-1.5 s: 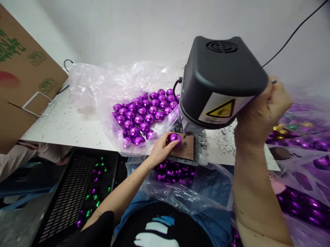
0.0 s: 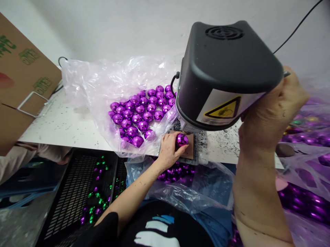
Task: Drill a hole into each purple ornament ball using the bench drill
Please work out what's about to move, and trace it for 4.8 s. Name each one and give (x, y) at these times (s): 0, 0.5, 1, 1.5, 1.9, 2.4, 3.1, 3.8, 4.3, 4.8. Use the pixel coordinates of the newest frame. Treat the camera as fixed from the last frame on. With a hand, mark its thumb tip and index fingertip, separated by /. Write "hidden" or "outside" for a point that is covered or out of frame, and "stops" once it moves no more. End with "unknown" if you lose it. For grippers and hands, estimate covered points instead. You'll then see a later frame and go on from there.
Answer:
drill feed lever with red knob: (278, 78) (244, 152) (239, 155) (227, 154) (284, 90) hidden hidden (278, 77) (282, 76) hidden
purple ornament ball: (181, 141) (182, 142) (182, 141) (182, 141) (180, 160) hidden hidden hidden hidden hidden
purple ornament ball: (150, 136) (150, 136) (150, 136) (150, 136) (150, 136) (151, 136) (163, 142) (178, 141) (181, 140) (182, 141)
left hand: (185, 144)/(182, 135) (186, 144)/(182, 135) (186, 145)/(182, 135) (186, 145)/(182, 135) (186, 168)/(183, 150) (148, 135)/(153, 129) (166, 148)/(164, 132) (182, 146)/(179, 134) (189, 144)/(182, 135) (188, 145)/(183, 135)
right hand: (277, 64)/(248, 89) (226, 143)/(226, 136) (222, 146)/(219, 143) (219, 147)/(213, 145) (285, 76)/(248, 96) (289, 75)/(261, 103) (281, 62)/(255, 94) (285, 63)/(248, 90) (285, 67)/(246, 91) (267, 121)/(242, 107)

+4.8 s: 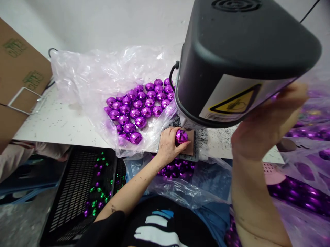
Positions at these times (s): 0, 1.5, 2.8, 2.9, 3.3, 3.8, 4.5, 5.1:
drill feed lever with red knob: hidden (262, 71) (262, 71) (262, 71) (262, 71) (290, 77) (240, 146) (225, 145)
purple ornament ball: (181, 137) (179, 136) (175, 131) (178, 133) (181, 134) stops
left hand: (188, 141)/(182, 131) (185, 140)/(179, 128) (179, 132)/(174, 125) (183, 136)/(177, 126) (184, 139)/(180, 127) (186, 140)/(181, 128) stops
right hand: (278, 116)/(248, 100) (208, 146)/(211, 134) (215, 146)/(210, 140) (216, 145)/(211, 140) outside/(302, 71) (268, 75)/(263, 73) (228, 137)/(220, 133) (218, 139)/(213, 137)

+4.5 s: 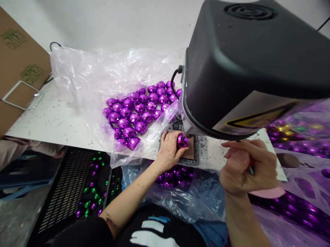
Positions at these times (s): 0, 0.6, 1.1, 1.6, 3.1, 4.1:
drill feed lever with red knob: (246, 159) (229, 155) (249, 141) (286, 115) (298, 110) (239, 158)
purple ornament ball: (183, 141) (182, 141) (174, 171) hidden hidden hidden
purple ornament ball: (140, 128) (140, 128) (140, 128) (144, 125) (182, 141) (182, 141)
left hand: (187, 146)/(183, 134) (187, 146)/(182, 134) (180, 180)/(177, 160) (146, 127)/(145, 119) (185, 146)/(183, 133) (185, 147)/(182, 133)
right hand: (234, 149)/(226, 143) (223, 149)/(216, 146) unknown

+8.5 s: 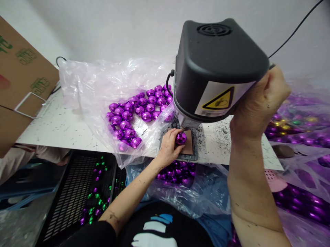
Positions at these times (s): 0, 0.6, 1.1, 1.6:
drill feed lever with red knob: (266, 71) (263, 113) (240, 142) (233, 146)
right hand: (271, 60)/(239, 86) (247, 104)/(240, 114) (221, 133)/(223, 133) (218, 133)/(218, 145)

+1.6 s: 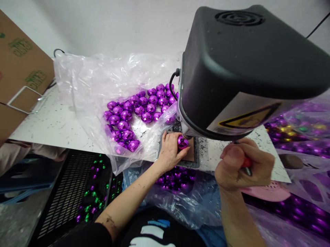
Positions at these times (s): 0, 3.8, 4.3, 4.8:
drill feed lever with red knob: (244, 162) hidden (260, 157) (246, 162)
purple ornament ball: (133, 145) (183, 142) stops

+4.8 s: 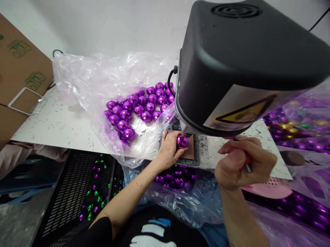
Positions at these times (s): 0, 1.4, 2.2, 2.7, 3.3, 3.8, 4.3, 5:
drill feed lever with red knob: (245, 158) hidden hidden hidden (295, 105) (259, 153) (243, 159) (259, 143)
purple ornament ball: (128, 134) (123, 140) (167, 144) (175, 139) (182, 142) stops
left hand: (186, 146)/(182, 134) (145, 143)/(147, 136) (172, 141)/(171, 138) (180, 142)/(175, 131) (185, 145)/(182, 135) stops

